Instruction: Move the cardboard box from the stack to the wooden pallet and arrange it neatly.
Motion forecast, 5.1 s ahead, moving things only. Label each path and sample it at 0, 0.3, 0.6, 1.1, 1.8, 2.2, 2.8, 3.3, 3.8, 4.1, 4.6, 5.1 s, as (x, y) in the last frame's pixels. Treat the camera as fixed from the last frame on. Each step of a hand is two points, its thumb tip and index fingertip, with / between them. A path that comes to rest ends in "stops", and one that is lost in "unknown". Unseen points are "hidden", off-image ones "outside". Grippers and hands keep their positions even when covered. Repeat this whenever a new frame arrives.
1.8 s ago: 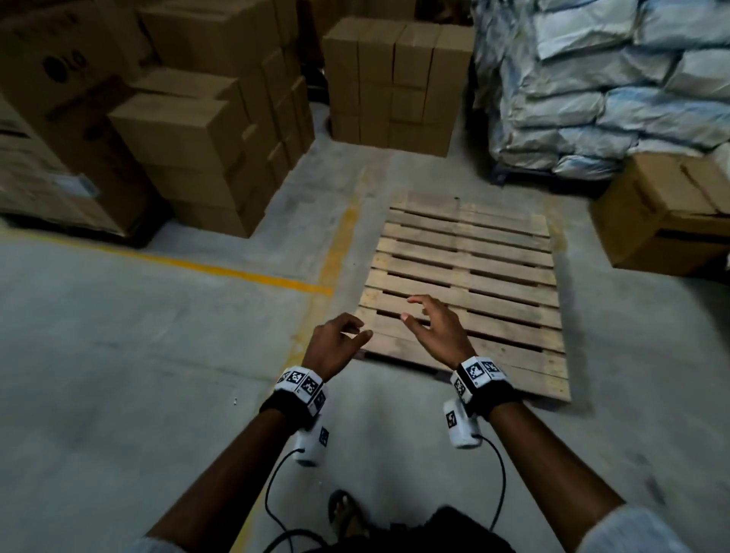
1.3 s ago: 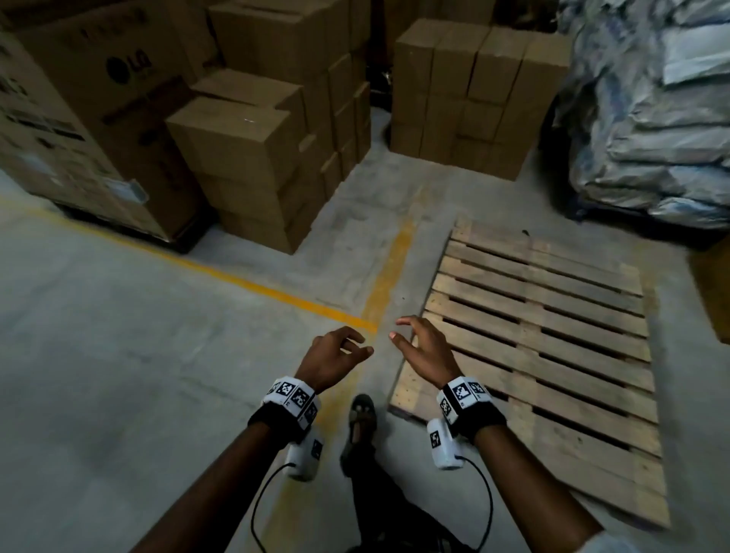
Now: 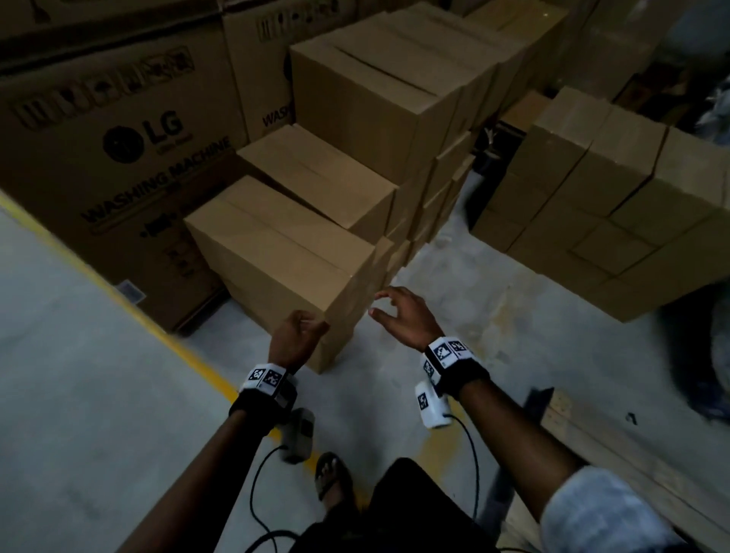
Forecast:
taped brown cardboard box: (279, 253) (279, 248) (276, 260) (265, 272) (230, 227) (283, 165) (613, 300) outside outside outside outside outside
left hand: (328, 319)/(314, 320) (321, 285)/(298, 288) (319, 279)/(290, 293) (293, 268)/(277, 299) (223, 260)/(211, 265) (212, 234)/(200, 223) (447, 385)/(438, 320) outside outside outside outside outside
right hand: (371, 311)/(374, 298) (352, 268)/(355, 255) (356, 244)/(369, 231) (339, 243)/(351, 241) (296, 252)/(315, 230) (293, 262)/(334, 246) (491, 490)/(615, 518) outside outside outside outside outside

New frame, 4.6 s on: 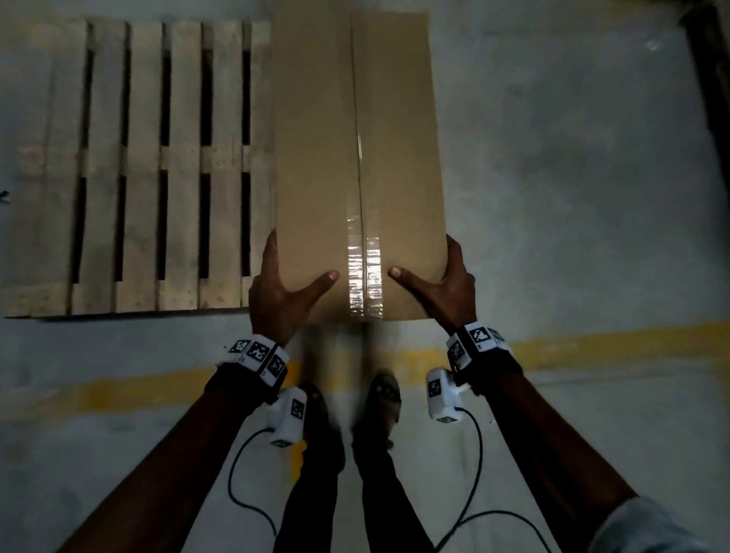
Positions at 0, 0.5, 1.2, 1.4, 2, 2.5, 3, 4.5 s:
taped brown cardboard box: (358, 165) (359, 203) (357, 213) (359, 209) (361, 208) (359, 204) stops
left hand: (334, 273)/(271, 232) (339, 280)/(297, 253) (339, 290)/(308, 285) (338, 290)/(310, 286) (353, 296)/(309, 289) (355, 298)/(305, 287) (353, 304)/(306, 292) (358, 299)/(307, 281)
right hand: (393, 268)/(440, 232) (384, 282)/(418, 253) (389, 289)/(413, 278) (390, 291)/(413, 280) (388, 298)/(417, 288) (383, 300)/(412, 286) (383, 302)/(412, 288) (391, 296)/(418, 282)

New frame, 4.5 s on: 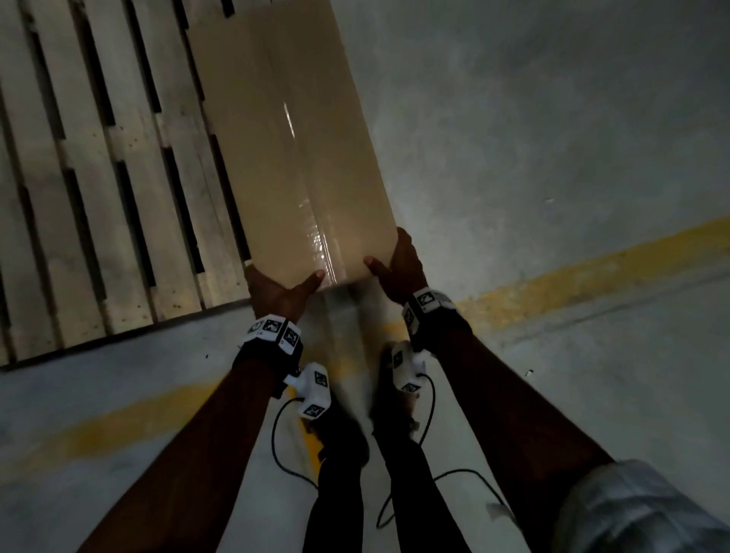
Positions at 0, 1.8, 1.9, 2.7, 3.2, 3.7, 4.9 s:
taped brown cardboard box: (294, 139) (299, 169) (300, 167) (294, 149) stops
left hand: (322, 271)/(255, 263) (267, 276)/(261, 268) (270, 276)/(256, 266) (253, 346)/(245, 340) outside unknown
right hand: (364, 257)/(398, 231) (363, 249)/(395, 225) (363, 250)/(395, 225) (314, 320)/(351, 259) outside/(141, 344) unknown

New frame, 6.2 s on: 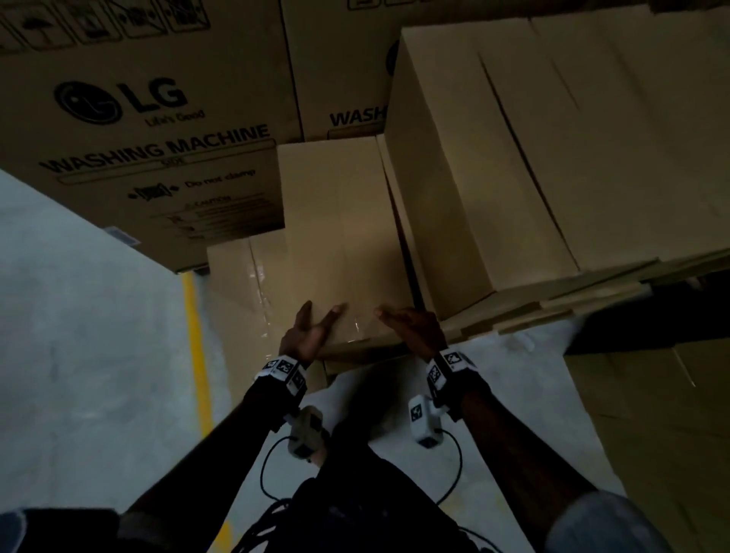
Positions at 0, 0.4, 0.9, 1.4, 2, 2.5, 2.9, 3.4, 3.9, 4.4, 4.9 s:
taped brown cardboard box: (344, 242) (332, 254) (330, 242) (269, 237) outside outside hidden hidden hidden hidden outside
left hand: (338, 303)/(310, 301) (329, 335)/(296, 308) (335, 314)/(289, 276) (262, 334)/(222, 262) (13, 508)/(14, 367) outside outside outside outside outside outside
right hand: (377, 312)/(385, 319) (365, 328)/(396, 300) (352, 310)/(387, 270) (286, 327)/(350, 282) (51, 513)/(162, 483) outside outside outside outside outside outside

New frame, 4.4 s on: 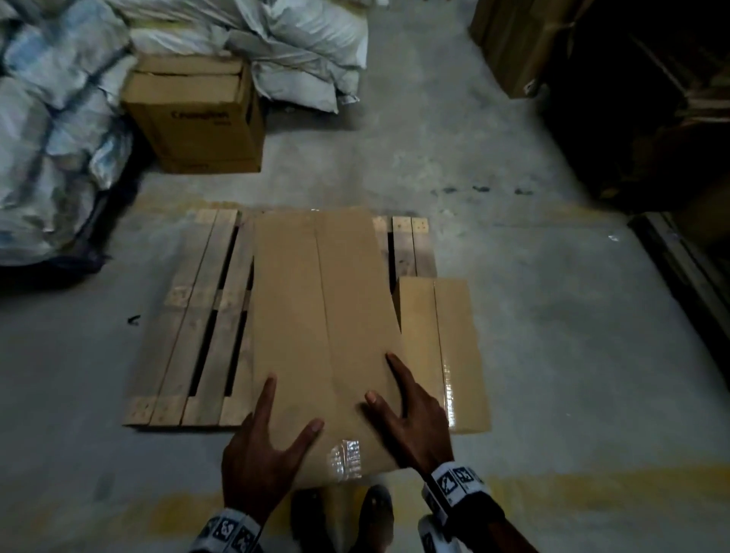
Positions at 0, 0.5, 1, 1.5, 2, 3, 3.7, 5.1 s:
taped brown cardboard box: (327, 336) (338, 340) (358, 340) (359, 343) (359, 353) (359, 354) (353, 345) (356, 343)
left hand: (318, 420)/(268, 373) (318, 394)/(295, 366) (344, 393)/(322, 367) (347, 391)/(327, 367) (347, 417)/(330, 379) (383, 426)/(377, 390) (402, 439)/(407, 399) (398, 303)/(398, 285)
right hand: (368, 393)/(391, 351) (356, 380)/(375, 359) (376, 382)/(392, 366) (373, 391)/(390, 373) (392, 402)/(400, 386) (451, 415)/(464, 407) (462, 416)/(486, 424) (416, 415)/(417, 432)

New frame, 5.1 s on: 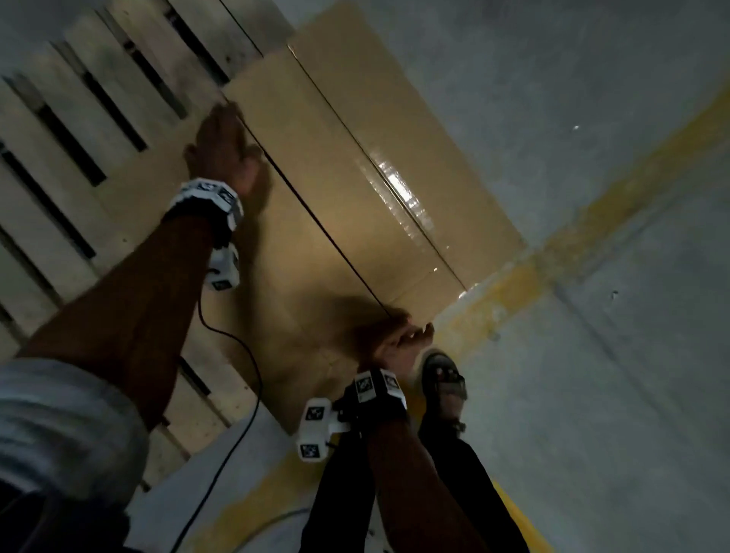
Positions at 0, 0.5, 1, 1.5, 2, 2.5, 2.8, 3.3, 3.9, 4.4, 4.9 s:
left hand: (255, 149)/(227, 110) (265, 121)/(212, 87) (265, 129)/(207, 95) (263, 139)/(206, 100) (233, 334)/(171, 364) (266, 336)/(207, 334) (270, 328)/(209, 322) (305, 382)/(252, 377) outside outside outside
right hand: (407, 313)/(421, 320) (411, 311)/(432, 319) (408, 320)/(431, 326) (412, 315)/(431, 326) (425, 330)/(428, 331) (413, 315)/(423, 330) (411, 310)/(420, 325) (436, 325)/(430, 334) (535, 472)/(516, 444) outside outside

